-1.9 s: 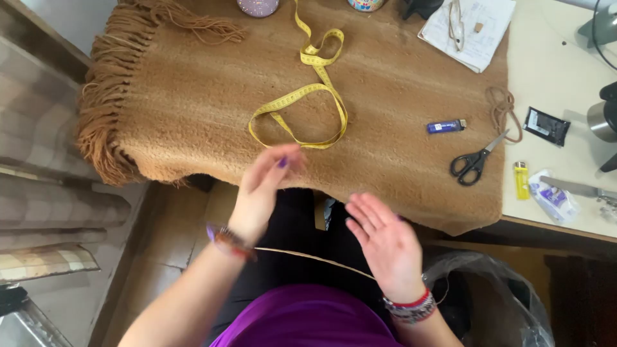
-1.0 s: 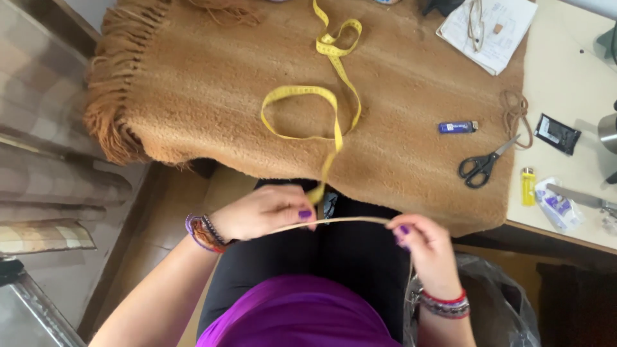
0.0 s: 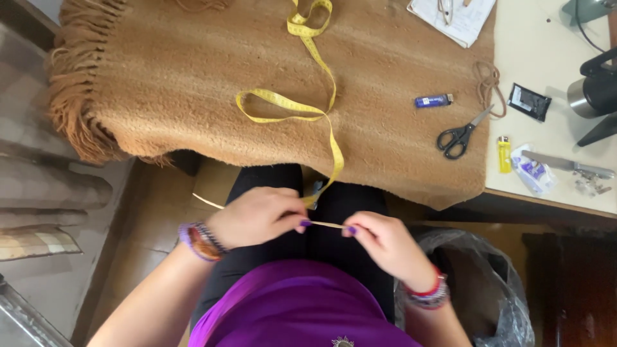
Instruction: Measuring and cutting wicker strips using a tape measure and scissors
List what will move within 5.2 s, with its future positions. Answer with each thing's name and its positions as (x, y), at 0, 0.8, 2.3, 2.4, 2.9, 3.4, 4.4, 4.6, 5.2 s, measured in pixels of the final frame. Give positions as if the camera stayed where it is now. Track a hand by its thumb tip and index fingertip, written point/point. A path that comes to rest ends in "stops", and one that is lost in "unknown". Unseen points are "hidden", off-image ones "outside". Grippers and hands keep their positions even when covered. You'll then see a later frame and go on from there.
yellow tape measure: (305, 109) (300, 109) (286, 133) (320, 176) (373, 212) (356, 244) (346, 243) (328, 249) (357, 251)
tan wicker strip: (328, 225) (310, 228) (321, 203) (312, 196) (291, 220) (340, 235) (339, 235) (321, 237) (354, 245)
left hand: (303, 221)/(302, 225) (297, 198)/(298, 200) (283, 178)/(286, 187) (247, 160)/(252, 170) (243, 182)/(218, 131) (287, 224)/(284, 230) (288, 230)/(286, 232) (237, 228)/(243, 229) (331, 245)/(331, 246)
right hand: (352, 228)/(343, 231) (370, 229)/(353, 226) (365, 234)/(350, 219) (387, 238)/(374, 241) (386, 259)/(390, 273) (406, 254)/(396, 254) (411, 251)/(401, 249) (417, 258)/(408, 258) (388, 252)/(378, 249)

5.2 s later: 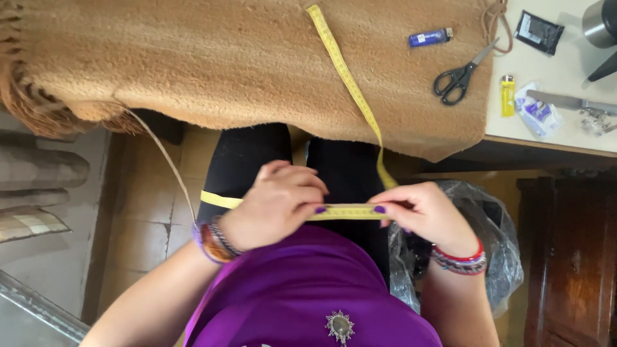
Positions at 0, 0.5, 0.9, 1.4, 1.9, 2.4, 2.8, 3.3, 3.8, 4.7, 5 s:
yellow tape measure: (347, 212) (328, 212) (314, 211) (325, 211) (343, 213) (308, 200) (313, 204) (295, 213) stops
tan wicker strip: (345, 204) (325, 206) (312, 204) (322, 205) (336, 214) (308, 195) (311, 199) (333, 210) (346, 182) (324, 176) (302, 156)
left hand: (320, 207)/(321, 208) (257, 205)/(261, 206) (255, 206)/(262, 206) (272, 203)/(273, 208) (307, 209)/(303, 217) (263, 197)/(273, 197) (266, 196)/(278, 199) (299, 217)/(300, 217) (337, 181)/(342, 200) (332, 171)/(332, 157) (266, 122)/(278, 126)
right hand: (381, 209)/(371, 207) (398, 217)/(389, 216) (372, 210)/(366, 213) (385, 212)/(375, 211) (377, 200)/(364, 191) (348, 199)/(338, 198) (356, 203)/(350, 202) (372, 214)/(366, 211) (354, 185)/(344, 183) (326, 172)/(313, 185) (340, 185)/(325, 185)

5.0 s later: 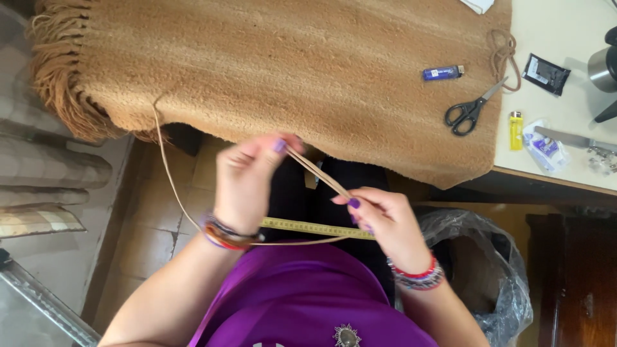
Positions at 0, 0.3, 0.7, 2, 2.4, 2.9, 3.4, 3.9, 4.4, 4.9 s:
yellow tape measure: (308, 227) (308, 227) (308, 227) (308, 227) (308, 227) (308, 227) (308, 227) (306, 228) (322, 212) (321, 215)
tan wicker strip: (318, 173) (301, 179) (346, 196) (305, 185) (323, 200) (298, 191) (268, 177) (279, 184) (328, 172) (326, 179)
left hand: (289, 139)/(299, 144) (204, 119)/(216, 114) (308, 203)/(312, 201) (243, 184)/(239, 194) (311, 206)/(307, 203) (268, 191)/(278, 190) (252, 194)/(249, 187) (261, 227)/(259, 216) (262, 198)/(258, 206) (258, 198)/(264, 206)
right hand: (351, 203)/(337, 202) (386, 210)/(376, 215) (388, 209)/(376, 212) (379, 193)/(372, 199) (332, 196)/(329, 201) (321, 191)/(315, 194) (301, 184)/(297, 184) (319, 198)/(313, 197) (396, 208)/(389, 207) (385, 210)/(379, 215)

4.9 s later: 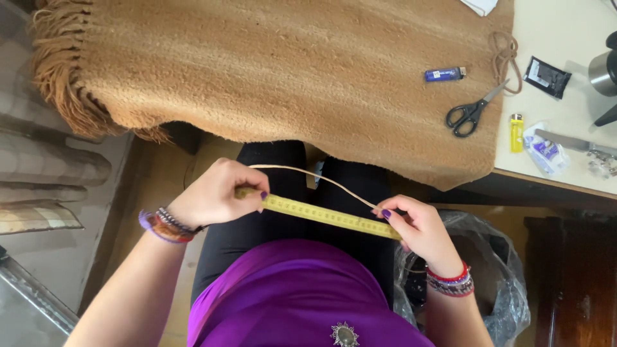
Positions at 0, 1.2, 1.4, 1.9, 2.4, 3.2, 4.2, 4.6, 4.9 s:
yellow tape measure: (323, 216) (326, 217) (333, 210) (324, 194) (325, 193) (297, 181) (326, 216) stops
tan wicker strip: (328, 180) (294, 176) (316, 177) (302, 176) (298, 174) (297, 176) (326, 209) stops
left hand: (259, 198)/(265, 207) (334, 222)/(337, 219) (301, 203)/(309, 201) (329, 200)/(326, 194) (327, 186)/(327, 191) (206, 141)/(207, 144) (301, 206)/(297, 210) (286, 203)/(282, 208) (278, 202)/(275, 207)
right hand: (387, 212)/(380, 216) (340, 204)/(334, 207) (355, 201)/(349, 205) (332, 194)/(326, 190) (334, 191)/(327, 184) (384, 212)/(378, 211) (350, 214)/(342, 211) (358, 216)/(351, 214) (364, 219)/(356, 216)

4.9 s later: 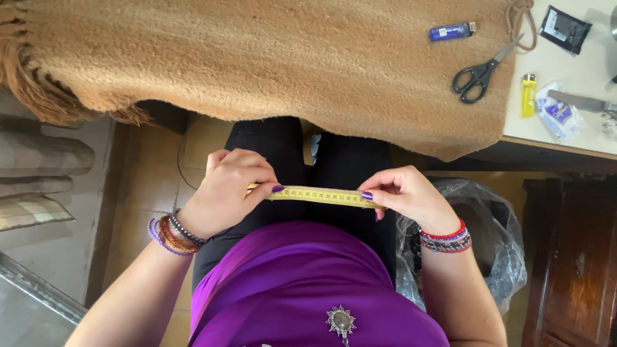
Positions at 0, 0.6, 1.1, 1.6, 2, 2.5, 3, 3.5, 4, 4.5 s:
yellow tape measure: (320, 196) (313, 205) (270, 209) (314, 206) stops
tan wicker strip: (320, 189) (313, 198) (258, 196) (345, 165) (382, 130) (356, 121) (311, 141) (313, 155) (316, 150) (310, 129)
black-handled scissors: (482, 74) (482, 74) (482, 74) (482, 74) (482, 74) (455, 108) (329, 177) (318, 179) (315, 182) (356, 84)
left hand: (273, 185)/(271, 191) (266, 194)/(263, 200) (214, 206)/(207, 210) (330, 164)/(329, 169) (357, 133)/(358, 137) (331, 124)/(335, 131) (286, 155)/(292, 158) (294, 162)/(299, 175) (292, 168)/(298, 185) (294, 145)/(302, 160)
right hand: (365, 197)/(357, 195) (360, 206)/(350, 203) (304, 199)/(291, 193) (359, 158)/(352, 146) (467, 94)/(475, 80) (440, 134)/(458, 118) (332, 217)/(317, 193) (311, 216)/(305, 190) (314, 220)/(312, 203) (357, 124)/(370, 85)

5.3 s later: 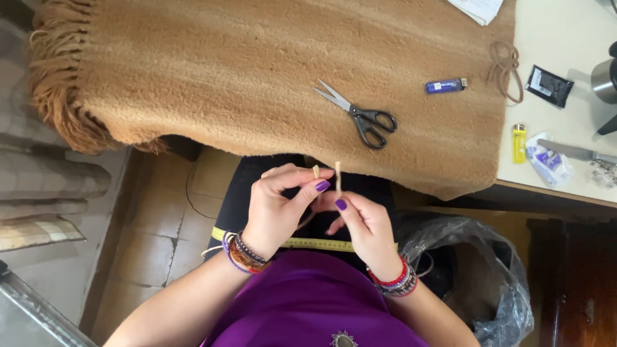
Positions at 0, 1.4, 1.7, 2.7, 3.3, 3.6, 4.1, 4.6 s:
tan wicker strip: (333, 183) (354, 219) (326, 191) (352, 214) (345, 221) (321, 216) (327, 201) (331, 203)
left hand: (330, 180)/(333, 172) (320, 224)/(315, 226) (233, 197)/(232, 193) (306, 225)/(312, 223) (306, 229)/(308, 229) (279, 237)/(277, 183) (236, 200)/(226, 208) (252, 205)/(246, 214)
right hand: (336, 199)/(319, 194) (397, 223)/(388, 225) (441, 226)/(432, 229) (402, 223)/(395, 221) (382, 227)/(379, 229) (393, 233)/(386, 237) (426, 225)/(419, 228) (418, 220)/(411, 224)

